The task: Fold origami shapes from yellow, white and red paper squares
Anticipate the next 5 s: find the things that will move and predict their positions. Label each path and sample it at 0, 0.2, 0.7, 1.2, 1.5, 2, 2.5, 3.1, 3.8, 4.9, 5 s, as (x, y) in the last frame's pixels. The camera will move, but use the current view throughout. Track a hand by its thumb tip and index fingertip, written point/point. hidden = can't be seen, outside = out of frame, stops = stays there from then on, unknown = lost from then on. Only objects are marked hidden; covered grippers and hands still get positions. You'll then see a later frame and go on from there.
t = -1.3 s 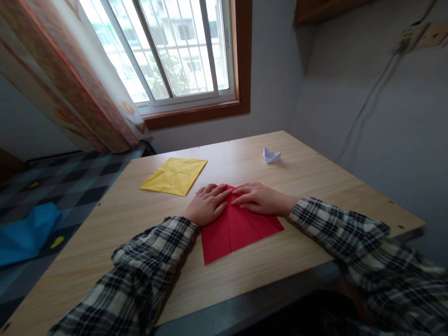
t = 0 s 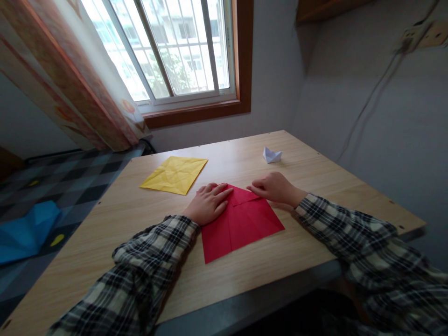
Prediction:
red origami paper: (239, 221) (239, 221) (240, 210) (240, 205) (240, 206) (241, 206) (242, 208) (243, 212) stops
left hand: (227, 202)/(233, 190) (227, 202)/(234, 190) (224, 192)/(222, 180) (218, 190)/(207, 182) (219, 191)/(209, 182) (219, 193)/(216, 184) (218, 196)/(224, 185) (225, 199)/(231, 194) (231, 204)/(237, 196) stops
right hand: (249, 187)/(260, 194) (247, 191)/(244, 193) (246, 196)/(239, 193) (248, 193)/(242, 191) (248, 193)/(242, 191) (248, 193)/(242, 191) (248, 194)/(242, 192) (247, 194)/(242, 194) (247, 194)/(242, 195) (246, 200)/(239, 202) (246, 201)/(239, 202)

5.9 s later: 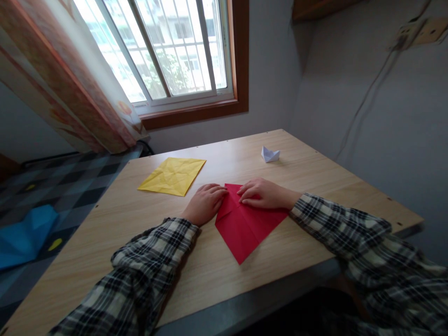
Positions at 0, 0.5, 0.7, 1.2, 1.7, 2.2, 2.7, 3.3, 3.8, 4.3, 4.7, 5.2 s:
red origami paper: (246, 218) (246, 219) (246, 218) (252, 211) (252, 211) (250, 212) (245, 212) (249, 217) stops
left hand: (224, 199)/(230, 195) (222, 199)/(229, 192) (222, 198)/(229, 192) (230, 207)/(229, 191) (232, 221)/(231, 191) (232, 210)/(236, 198) (221, 201)/(231, 194) (226, 198)/(227, 200) stops
right hand: (244, 203)/(240, 206) (244, 203)/(240, 207) (243, 201)/(240, 205) (245, 196)/(244, 198) (244, 197)/(244, 198) (245, 197)/(241, 198) (245, 199)/(239, 198) (245, 200)/(239, 202) (245, 200)/(239, 203) (245, 200)/(239, 203) (245, 192)/(238, 187) (248, 191)/(248, 185)

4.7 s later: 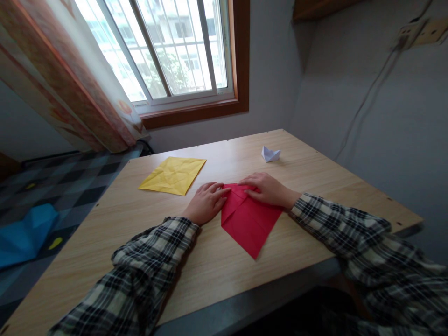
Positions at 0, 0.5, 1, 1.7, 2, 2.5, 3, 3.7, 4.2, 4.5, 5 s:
right hand: (246, 192)/(238, 187) (249, 191)/(249, 185) (250, 191)/(255, 184) (250, 190)/(252, 183) (252, 189)/(251, 184) (248, 192)/(244, 189) (242, 207)/(237, 193) (244, 210)/(237, 198) (244, 207)/(241, 203) stops

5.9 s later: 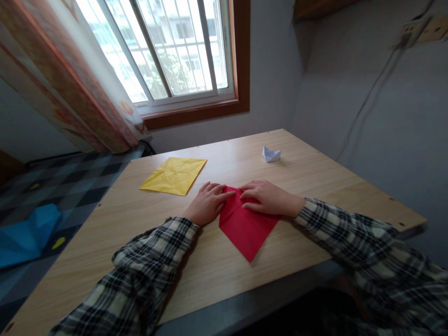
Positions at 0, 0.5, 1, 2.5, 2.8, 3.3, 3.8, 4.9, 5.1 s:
red origami paper: (247, 219) (247, 219) (245, 214) (243, 202) (242, 202) (242, 202) (242, 202) (238, 179) (237, 179)
left hand: (226, 201)/(235, 194) (226, 201)/(235, 194) (222, 199)/(230, 192) (218, 197)/(221, 192) (218, 197)/(221, 192) (218, 197)/(221, 191) (219, 197)/(221, 191) (229, 199)/(225, 199) (233, 205)/(226, 198)
right hand: (244, 206)/(240, 202) (241, 205)/(237, 198) (243, 200)/(244, 198) (256, 186)/(261, 183) (240, 206)/(233, 191) (239, 206)/(236, 196) (241, 200)/(239, 188) (244, 204)/(237, 199) (244, 202)/(239, 199)

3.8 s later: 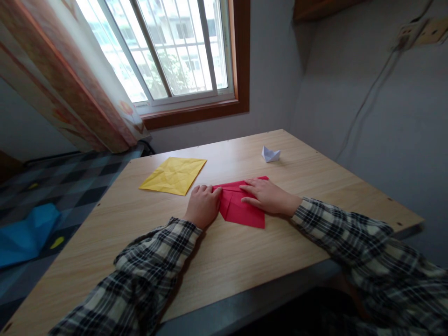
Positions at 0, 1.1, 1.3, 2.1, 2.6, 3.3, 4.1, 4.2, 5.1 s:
red origami paper: (242, 202) (237, 179) (237, 179) (241, 179) (240, 177) (241, 180) (240, 179) stops
left hand: (219, 197)/(221, 190) (229, 199)/(225, 199) (233, 205)/(226, 198) (233, 202)/(230, 198) (232, 199)/(229, 199) (230, 199)/(231, 197) (233, 203)/(231, 199) (233, 202)/(231, 200) (228, 197)/(227, 196)
right hand: (241, 200)/(239, 188) (244, 204)/(237, 199) (244, 202)/(239, 199) (245, 196)/(242, 198) (243, 198)/(238, 194) (246, 200)/(241, 198) (244, 198)/(243, 199) (244, 199)/(241, 199) (249, 196)/(238, 191)

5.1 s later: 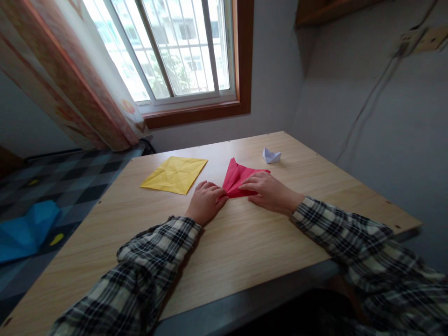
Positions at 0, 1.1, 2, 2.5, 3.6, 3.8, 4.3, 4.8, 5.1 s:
red origami paper: (239, 177) (239, 180) (243, 183) (245, 185) (246, 185) (246, 185) (246, 184) (241, 181) (232, 176)
left hand: (229, 197)/(228, 196) (227, 196)/(230, 196) (229, 206)/(238, 202) (235, 214)/(241, 202) (237, 214)/(245, 209) (238, 213)/(245, 209) (238, 214)/(245, 208) (237, 208)/(244, 201) (233, 201)/(236, 195)
right hand: (250, 196)/(238, 191) (249, 192)/(243, 192) (254, 189)/(256, 193) (253, 188)/(256, 190) (252, 187)/(253, 187) (251, 186)/(253, 185) (255, 181)/(255, 176) (251, 181)/(250, 178) (243, 200)/(233, 196)

